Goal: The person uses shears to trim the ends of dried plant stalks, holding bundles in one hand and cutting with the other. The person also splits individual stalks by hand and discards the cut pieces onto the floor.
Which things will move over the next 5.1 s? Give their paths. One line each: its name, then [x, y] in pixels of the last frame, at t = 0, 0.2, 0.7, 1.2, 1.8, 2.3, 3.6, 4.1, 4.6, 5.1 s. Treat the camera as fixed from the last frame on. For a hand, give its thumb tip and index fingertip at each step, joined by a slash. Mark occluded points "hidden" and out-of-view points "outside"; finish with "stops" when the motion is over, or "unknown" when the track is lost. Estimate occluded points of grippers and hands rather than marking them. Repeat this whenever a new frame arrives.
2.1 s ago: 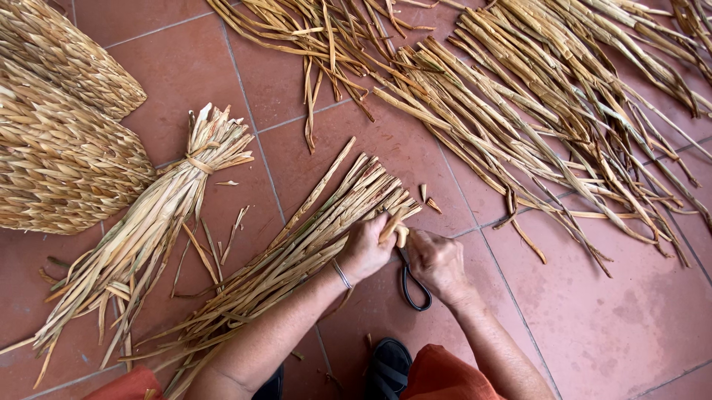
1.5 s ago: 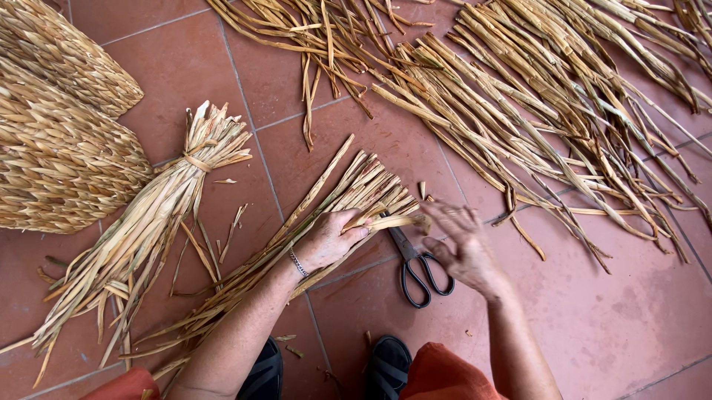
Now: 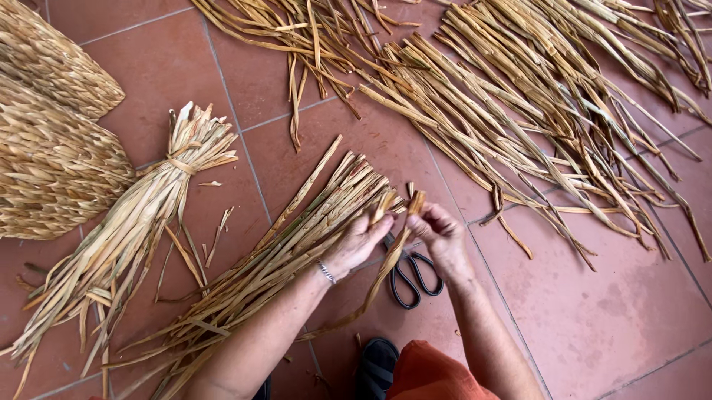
black metal shears: [405, 261] [405, 261] [405, 261] [405, 261] [405, 261] [405, 261] [408, 251] [407, 254] [407, 247] [391, 253]
large untied bundle of dried stalks: [284, 258] [284, 258] [284, 258] [284, 258] [284, 258] [284, 258] [313, 246] [317, 245] [308, 239] [303, 239]
thin bunch of long dried stalks: [367, 300] [367, 294] [396, 249] [196, 189] [202, 233] [227, 234] stops
left hand: [389, 220]/[395, 213] [396, 220]/[403, 203] [360, 284]/[358, 285] [125, 218]/[106, 215] [277, 225]/[276, 224] [305, 189]/[304, 187] [331, 210]/[326, 209] [344, 198]/[338, 194] [333, 190]/[332, 192] [328, 188]/[326, 188]
right hand: [412, 219]/[408, 210] [396, 228]/[392, 217] [532, 189]/[524, 192] [351, 141]/[353, 145] [278, 149]/[282, 145] [344, 151]/[345, 153] [400, 260]/[415, 248] [407, 273]/[416, 259] [393, 250]/[407, 236] [371, 250]/[389, 253]

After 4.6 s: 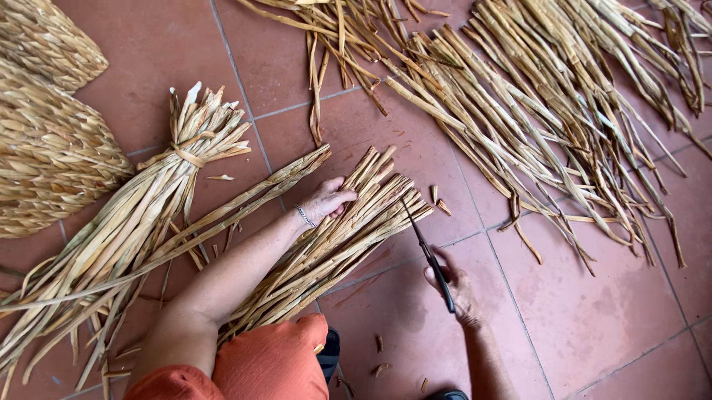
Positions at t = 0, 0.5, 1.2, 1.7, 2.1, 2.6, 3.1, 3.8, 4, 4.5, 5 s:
black metal shears: [432, 260] [409, 262] [400, 279] [410, 282] [417, 269] [419, 273] [438, 282] [422, 271] stops
large untied bundle of dried stalks: [323, 247] [318, 247] [322, 253] [329, 256] [330, 259] [333, 267] [328, 258] [333, 265] [332, 268] [332, 269] [315, 252]
left hand: [355, 196]/[352, 196] [350, 194]/[345, 192] [363, 220]/[361, 218] [386, 234]/[382, 227] [387, 246]/[384, 235] [392, 262]/[387, 256] [389, 245]/[383, 235] [393, 254]/[394, 240] [393, 255]/[395, 242] [391, 259]/[391, 251] [361, 200]/[354, 195]
right hand: [426, 269]/[433, 250] [396, 264]/[409, 263] [394, 284]/[396, 280] [408, 285]/[401, 281] [422, 272]/[409, 259] [419, 275]/[404, 271] [439, 281]/[423, 277] [427, 274]/[410, 263] [424, 275]/[410, 262] [423, 270]/[409, 267] [417, 271]/[407, 270]

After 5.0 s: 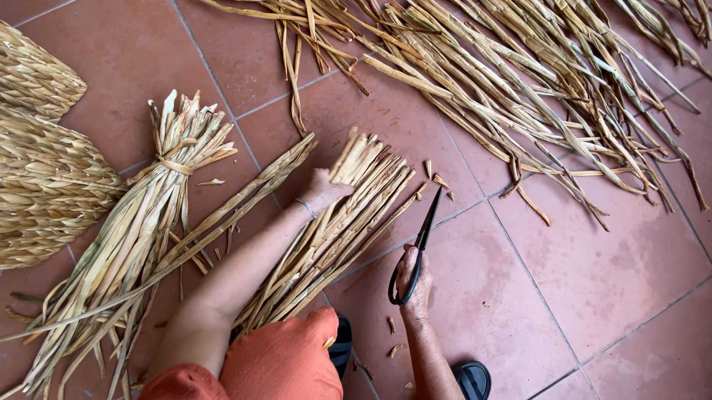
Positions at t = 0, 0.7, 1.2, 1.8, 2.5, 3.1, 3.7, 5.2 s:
black metal shears: [418, 247] [393, 240] [393, 240] [395, 245] [409, 250] [399, 248] [386, 237] [394, 232]
large untied bundle of dried stalks: [315, 247] [324, 250] [322, 255] [327, 258] [330, 262] [310, 236] [315, 247] [317, 239]
left hand: [351, 189]/[344, 185] [370, 220]/[360, 208] [368, 226]/[362, 211] [372, 229]/[376, 214] [377, 239]/[371, 229] [335, 179]/[322, 178] [349, 211]/[346, 210] [345, 199]/[326, 188]
right hand: [413, 249]/[405, 250] [393, 244]/[386, 234] [388, 245]/[389, 234] [390, 247]/[385, 245] [411, 250]/[395, 249] [395, 250]/[386, 249] [391, 241]/[374, 236] [394, 236]/[386, 230]

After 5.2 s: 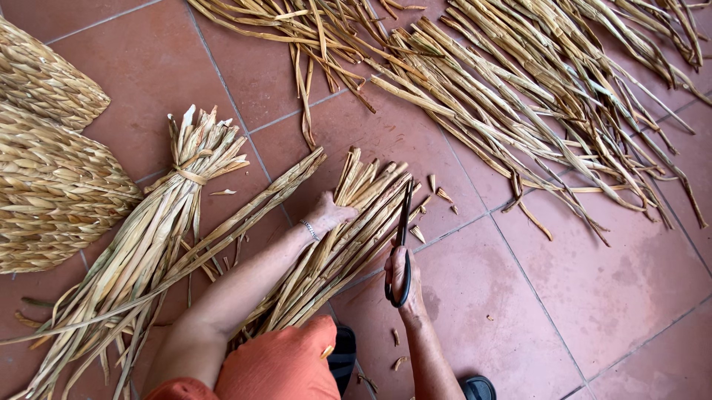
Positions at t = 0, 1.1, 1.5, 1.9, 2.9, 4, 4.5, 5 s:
black metal shears: [400, 244] [404, 245] [415, 249] [400, 248] [393, 250] [407, 254] [406, 258] [404, 251]
large untied bundle of dried stalks: [326, 251] [329, 264] [325, 253] [329, 252] [333, 263] [329, 255] [339, 259] [338, 262]
left hand: [354, 213]/[335, 202] [363, 225]/[362, 227] [356, 205]/[345, 205] [365, 209]/[336, 195] [373, 231]/[371, 227] [357, 208]/[350, 207] [368, 217]/[365, 209] [365, 235]/[364, 229]
right hand: [400, 248]/[392, 243] [401, 247]/[391, 246] [411, 250]/[402, 251] [398, 252]/[394, 245] [386, 252]/[388, 253] [403, 256]/[396, 257] [403, 261]/[396, 261] [404, 254]/[393, 256]

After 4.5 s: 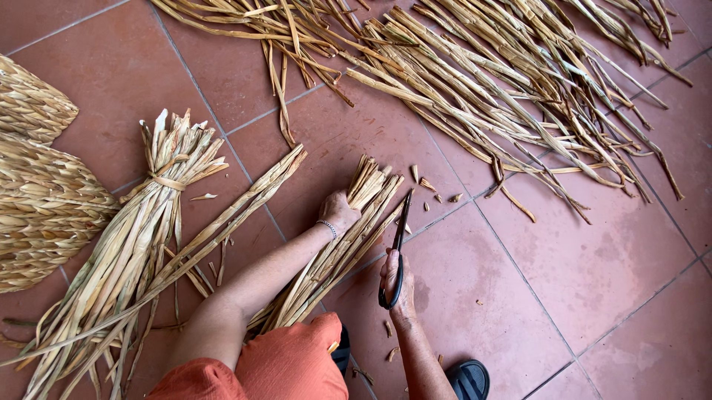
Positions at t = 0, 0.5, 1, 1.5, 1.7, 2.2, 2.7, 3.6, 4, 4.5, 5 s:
black metal shears: [397, 249] [394, 242] [394, 239] [420, 238] [416, 243] [397, 247] [395, 241] [393, 242] [418, 239] [423, 252] [407, 247]
large untied bundle of dried stalks: [330, 253] [328, 256] [328, 261] [321, 256] [330, 258] [334, 259] [331, 260] [334, 262] [328, 258] [341, 267] [337, 258]
left hand: [357, 209]/[353, 201] [355, 228]/[354, 221] [360, 231]/[363, 224] [352, 221]/[347, 217] [362, 222]/[353, 217] [364, 224]/[356, 216] [362, 232]/[364, 223] [359, 237]/[365, 228] [363, 231]/[361, 226] [375, 233]/[367, 218] [372, 229]/[372, 224]
right hand: [394, 252]/[387, 252] [394, 245]/[384, 248] [389, 241]/[387, 243] [417, 236]/[408, 236] [413, 244]/[404, 244] [397, 251]/[394, 243] [392, 246]/[393, 236] [389, 241]/[384, 247] [416, 239]/[406, 240] [420, 252]/[411, 256] [407, 251]/[399, 241]

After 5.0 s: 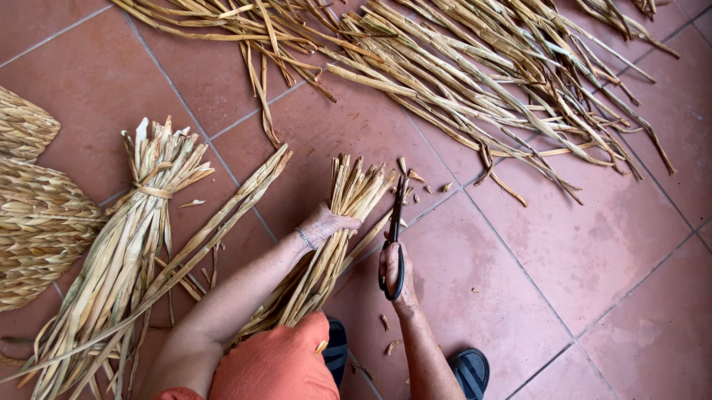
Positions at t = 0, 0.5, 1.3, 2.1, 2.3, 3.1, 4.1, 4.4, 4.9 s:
black metal shears: [394, 239] [391, 234] [415, 242] [382, 225] [381, 224] [368, 275] stops
large untied bundle of dried stalks: [325, 256] [328, 259] [330, 262] [309, 259] [307, 260] [293, 257] [285, 256] [247, 261] outside
single pale dried stalk: hidden hidden hidden hidden hidden [350, 196] [317, 198] [307, 267] [264, 184]
left hand: [358, 224]/[357, 219] [362, 234]/[362, 225] [360, 229]/[355, 213] [337, 234]/[336, 216] [337, 235]/[336, 219] [319, 227]/[325, 210] [319, 224]/[320, 199] [267, 206]/[260, 192] outside
right hand: [394, 242]/[387, 233] [390, 236]/[385, 229] [411, 242]/[403, 244] [380, 227]/[376, 224] [376, 224]/[376, 229] [338, 197]/[341, 204] [319, 198]/[325, 192] [357, 181]/[358, 184] [449, 163]/[445, 168]

